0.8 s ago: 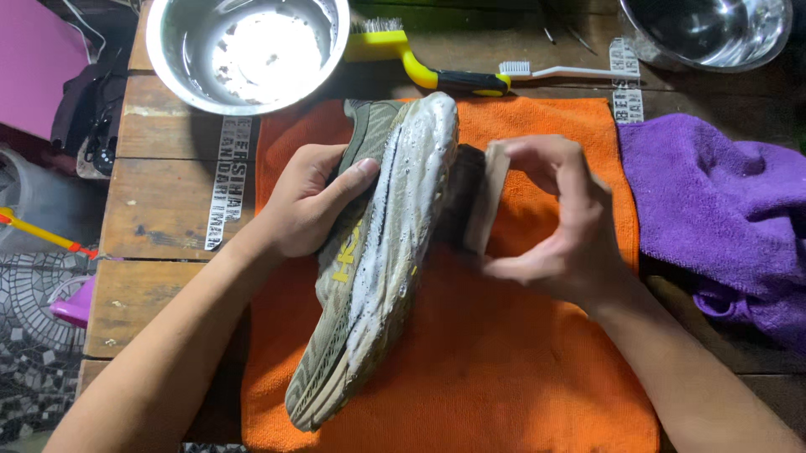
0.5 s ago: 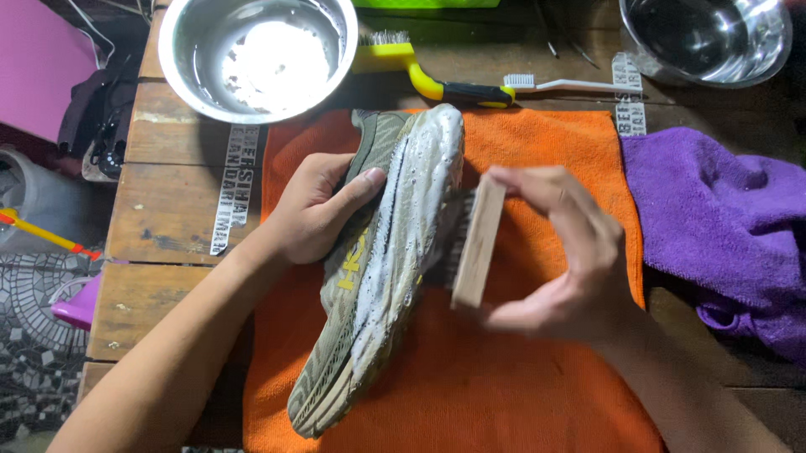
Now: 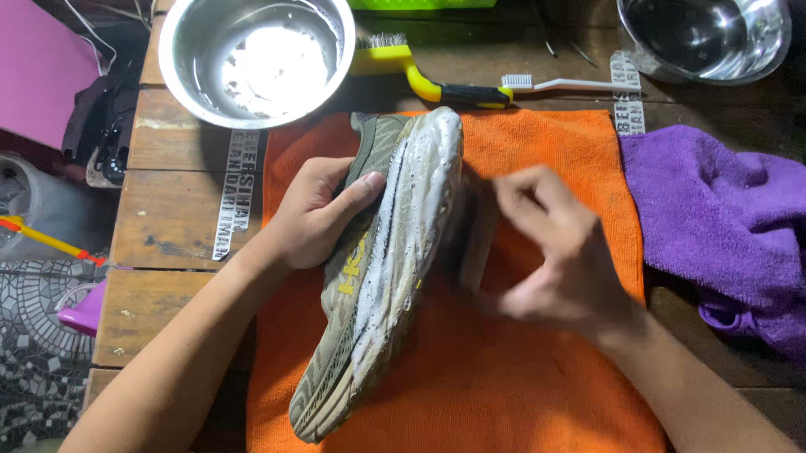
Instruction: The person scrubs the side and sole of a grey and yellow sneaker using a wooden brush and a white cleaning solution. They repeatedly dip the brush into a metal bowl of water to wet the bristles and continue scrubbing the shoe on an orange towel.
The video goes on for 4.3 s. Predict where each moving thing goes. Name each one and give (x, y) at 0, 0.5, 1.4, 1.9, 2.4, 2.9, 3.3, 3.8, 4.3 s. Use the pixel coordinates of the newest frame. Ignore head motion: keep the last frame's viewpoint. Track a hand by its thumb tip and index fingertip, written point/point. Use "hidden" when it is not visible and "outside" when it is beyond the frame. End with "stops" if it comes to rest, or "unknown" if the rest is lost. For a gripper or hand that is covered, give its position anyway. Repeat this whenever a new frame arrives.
wooden scrub brush: (469, 235) (457, 278) (463, 262) (449, 296) (477, 232) (467, 257) (468, 258) (441, 302) (476, 257)
right hand: (464, 288)/(484, 187) (459, 333)/(477, 212) (477, 304)/(486, 218) (453, 341)/(469, 235) (464, 304)/(495, 191) (458, 306)/(480, 217) (454, 312)/(489, 216) (449, 349)/(473, 240) (465, 317)/(495, 192)

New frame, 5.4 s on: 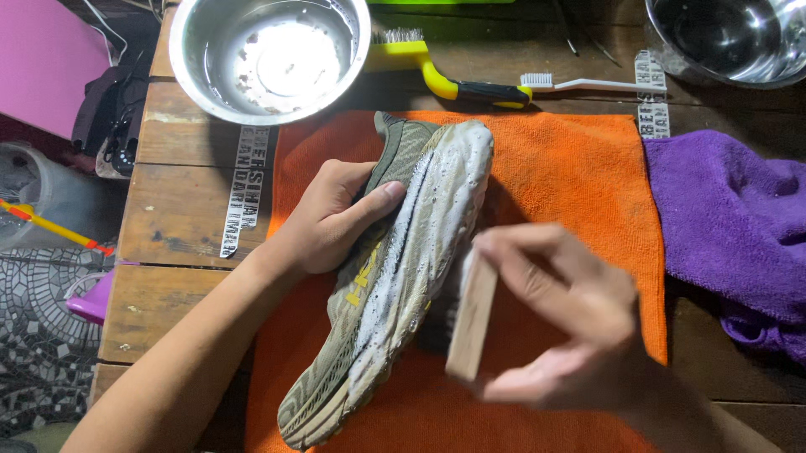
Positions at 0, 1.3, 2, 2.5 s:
wooden scrub brush: (463, 310) (493, 245) (456, 333) (472, 304)
right hand: (456, 351)/(491, 236) (460, 317)/(522, 189) (458, 372)/(484, 262) (457, 343)/(501, 228)

